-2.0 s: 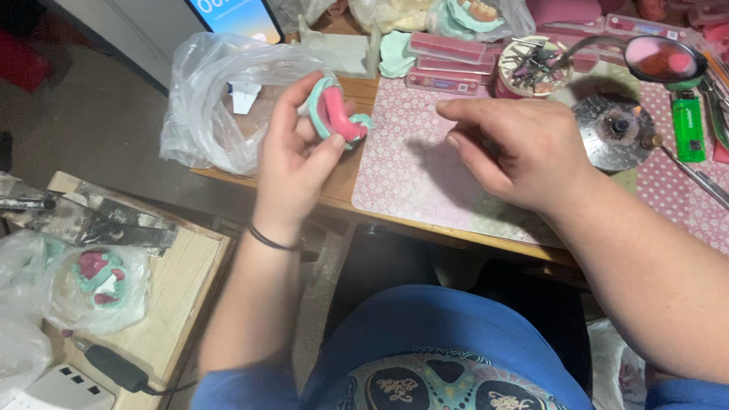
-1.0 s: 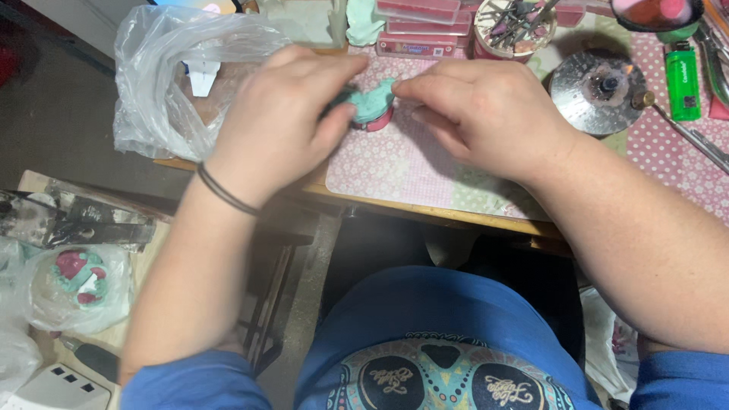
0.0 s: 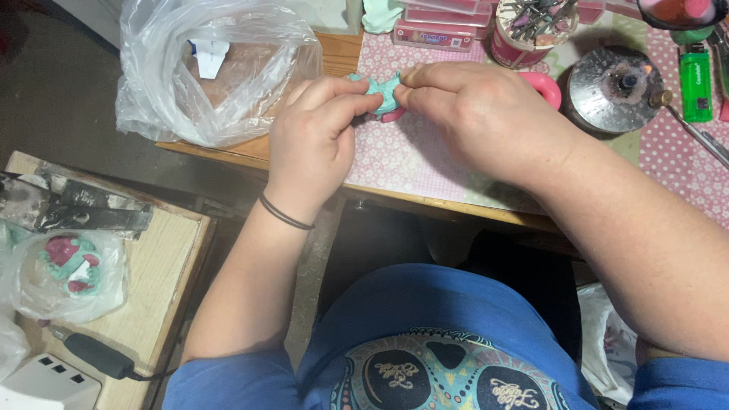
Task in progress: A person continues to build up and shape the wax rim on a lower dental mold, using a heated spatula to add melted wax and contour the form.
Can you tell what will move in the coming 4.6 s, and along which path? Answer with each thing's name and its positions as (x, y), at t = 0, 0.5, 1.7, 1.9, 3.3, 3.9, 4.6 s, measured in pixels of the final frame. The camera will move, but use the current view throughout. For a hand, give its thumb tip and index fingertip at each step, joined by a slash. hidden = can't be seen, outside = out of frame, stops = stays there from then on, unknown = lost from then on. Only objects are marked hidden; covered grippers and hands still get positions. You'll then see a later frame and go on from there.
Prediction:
green lower dental mold with partial pink wax rim: (382, 96) (382, 96) (381, 94) (381, 95) (394, 94) (365, 78) (171, 132)
left hand: (339, 117)/(378, 101) (343, 117)/(378, 103) (336, 121)/(375, 103) (337, 122)/(374, 102) (405, 115)/(393, 73) (376, 91)/(362, 48) (121, 147)/(112, 82)
right hand: (421, 112)/(402, 97) (416, 113)/(402, 97) (440, 111)/(403, 94) (441, 113)/(403, 94) (470, 91)/(419, 51) (480, 79)/(436, 45) (325, 314)/(266, 287)

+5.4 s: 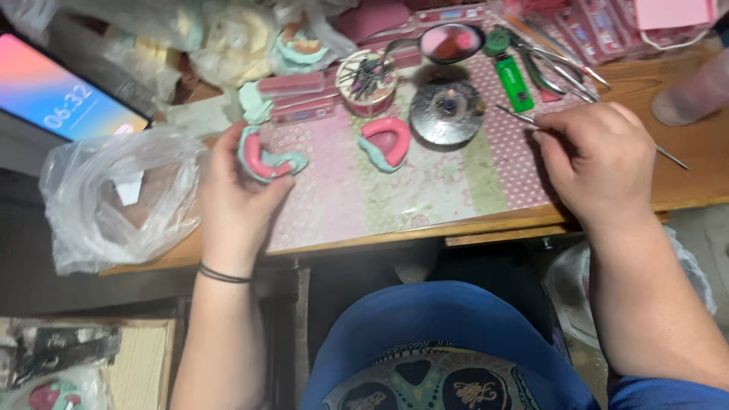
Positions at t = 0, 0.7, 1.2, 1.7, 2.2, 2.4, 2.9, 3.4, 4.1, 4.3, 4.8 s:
green dental mold with full U-shaped pink wax rim: (385, 143) (385, 143) (385, 147) (380, 152) (354, 137) (343, 130) (384, 71) (395, 95) (386, 89) (385, 89) (390, 106)
metal wax spatula: (587, 136) (587, 136) (542, 138) (554, 139) (581, 123) (585, 118) (535, 86) (530, 92) (532, 93) (531, 94) (537, 53)
left hand: (288, 179)/(243, 124) (399, 189)/(375, 156) (412, 166)/(368, 115) (407, 165)/(366, 135) (379, 165)/(340, 110) (375, 157)/(332, 95) (410, 116)/(380, 27) (414, 114)/(392, 51) (403, 128)/(378, 42) (405, 128)/(381, 41) (406, 134)/(390, 65)
right hand: (539, 127)/(542, 124) (563, 145)/(557, 135) (560, 143)/(556, 137) (565, 147)/(563, 130) (567, 146)/(552, 136) (585, 134)/(575, 104) (533, 79)/(510, 79) (534, 83)/(522, 81) (530, 84)/(520, 83) (531, 83)/(522, 82) (544, 38)/(537, 45)

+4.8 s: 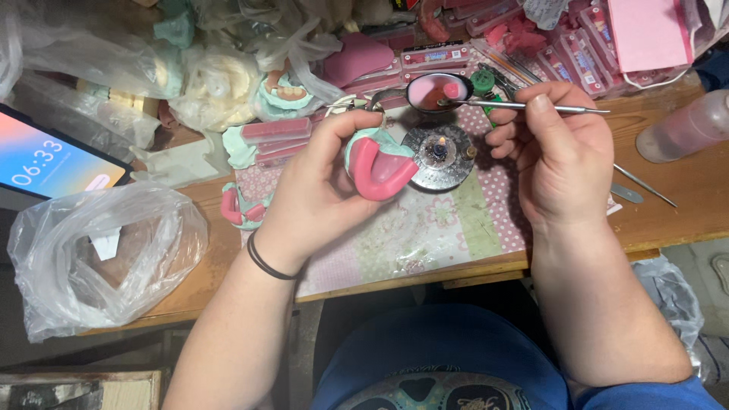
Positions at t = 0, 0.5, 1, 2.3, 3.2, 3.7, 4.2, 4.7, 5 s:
green dental mold with full U-shaped pink wax rim: (380, 164) (386, 171) (392, 178) (388, 173) (369, 158) (374, 149) (386, 164) stops
metal wax spatula: (525, 106) (529, 108) (481, 170) (491, 152) (528, 110) (520, 106) (497, 153) (478, 168) (487, 164)
left hand: (398, 192)/(378, 124) (400, 188)/(390, 133) (404, 183)/(409, 135) (379, 178)/(403, 129) (385, 186)/(368, 116) (384, 177)/(370, 111) (380, 177)/(388, 130) (356, 184)/(399, 124) (359, 187)/(398, 123)
right hand: (532, 95)/(525, 98) (549, 98)/(531, 102) (478, 165)/(473, 163) (490, 146)/(483, 146) (537, 99)/(514, 101) (529, 91)/(511, 95) (501, 144)/(480, 145) (467, 168)/(454, 164) (479, 162)/(465, 158)

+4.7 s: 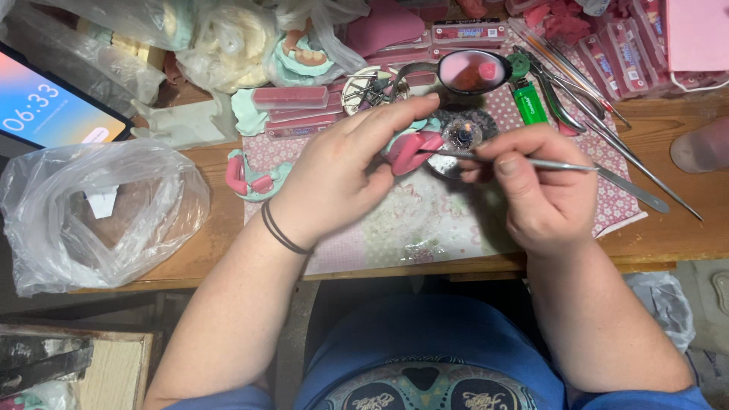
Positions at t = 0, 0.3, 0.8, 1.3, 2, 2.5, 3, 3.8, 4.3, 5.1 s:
green dental mold with full U-shaped pink wax rim: (412, 148) (410, 148) (410, 140) (413, 152) (406, 150) (397, 145) (403, 151) (389, 133) (395, 152) (392, 147)
metal wax spatula: (510, 159) (521, 156) (570, 97) (529, 136) (581, 108) (578, 110) (491, 189) (564, 102) (500, 168) (566, 101)
left hand: (374, 165)/(431, 103) (378, 167)/(430, 101) (383, 176)/(416, 96) (383, 184)/(430, 114) (397, 179)/(408, 114) (395, 174)/(416, 96) (399, 165)/(424, 101) (393, 174)/(404, 81) (383, 183)/(414, 114) (404, 192)/(405, 109)
right hand: (499, 158)/(483, 152) (514, 152)/(497, 148) (582, 84)/(560, 86) (536, 124)/(518, 128) (588, 95)/(562, 98) (590, 99)/(554, 96) (481, 189)/(465, 179) (577, 88)/(548, 86) (499, 169)/(482, 157) (590, 88)/(557, 84)

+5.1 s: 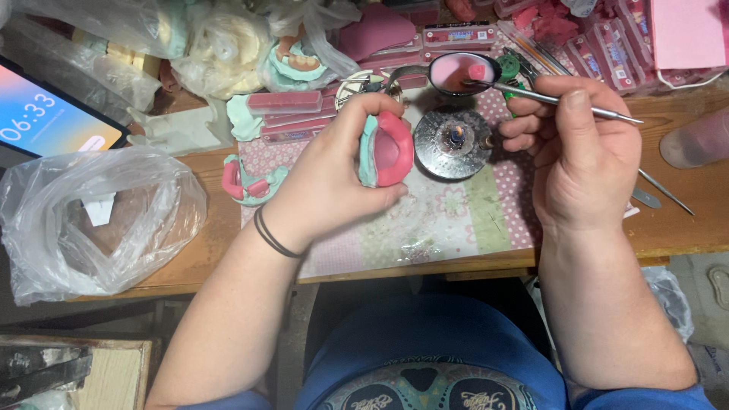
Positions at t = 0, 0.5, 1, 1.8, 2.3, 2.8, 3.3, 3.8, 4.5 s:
green dental mold with full U-shaped pink wax rim: (385, 149) (365, 118) (396, 157) (384, 127) (391, 139) (405, 147) (404, 160) (405, 159) (408, 154)
metal wax spatula: (554, 101) (565, 120) (494, 119) (587, 136) (569, 90) (553, 92) (514, 152) (515, 160) (552, 94)
left hand: (398, 194)/(397, 113) (390, 171)/(365, 64) (376, 184)/(391, 93) (392, 157)/(373, 103) (391, 157)/(401, 115) (396, 159)/(417, 127) (400, 176)/(421, 135) (405, 171)/(423, 137) (401, 166)/(411, 136)
right hand: (575, 88)/(544, 85) (579, 117)/(551, 101) (421, 202)/(476, 158) (555, 132)/(553, 91) (589, 79)/(570, 80) (567, 81)/(553, 82) (527, 148)/(508, 141) (525, 160)/(515, 151) (567, 78)/(538, 80)

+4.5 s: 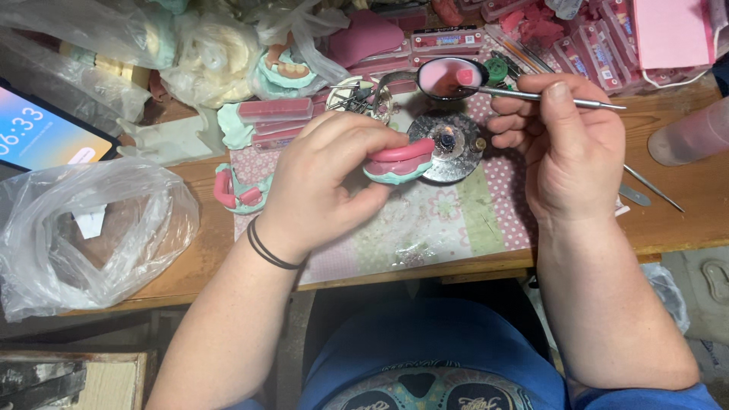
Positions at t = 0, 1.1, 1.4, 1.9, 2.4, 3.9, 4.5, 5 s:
green dental mold with full U-shaped pink wax rim: (399, 161) (398, 161) (397, 158) (397, 157) (398, 158) (382, 147) (395, 164) (395, 163)
metal wax spatula: (540, 98) (517, 164) (563, 114) (548, 101) (514, 159) (540, 99) (502, 152) (495, 154)
left hand: (392, 172)/(401, 142) (392, 175)/(402, 142) (382, 175)/(396, 138) (369, 176)/(397, 139) (384, 184)/(392, 141) (388, 169)/(387, 127) (400, 183)/(404, 144) (397, 183)/(406, 144)
right hand: (554, 82)/(526, 84) (526, 165)/(509, 155) (571, 106)/(541, 100) (570, 88)/(531, 88) (529, 155)/(503, 148) (559, 81)/(523, 84) (524, 143)/(491, 138) (516, 146)/(489, 146)

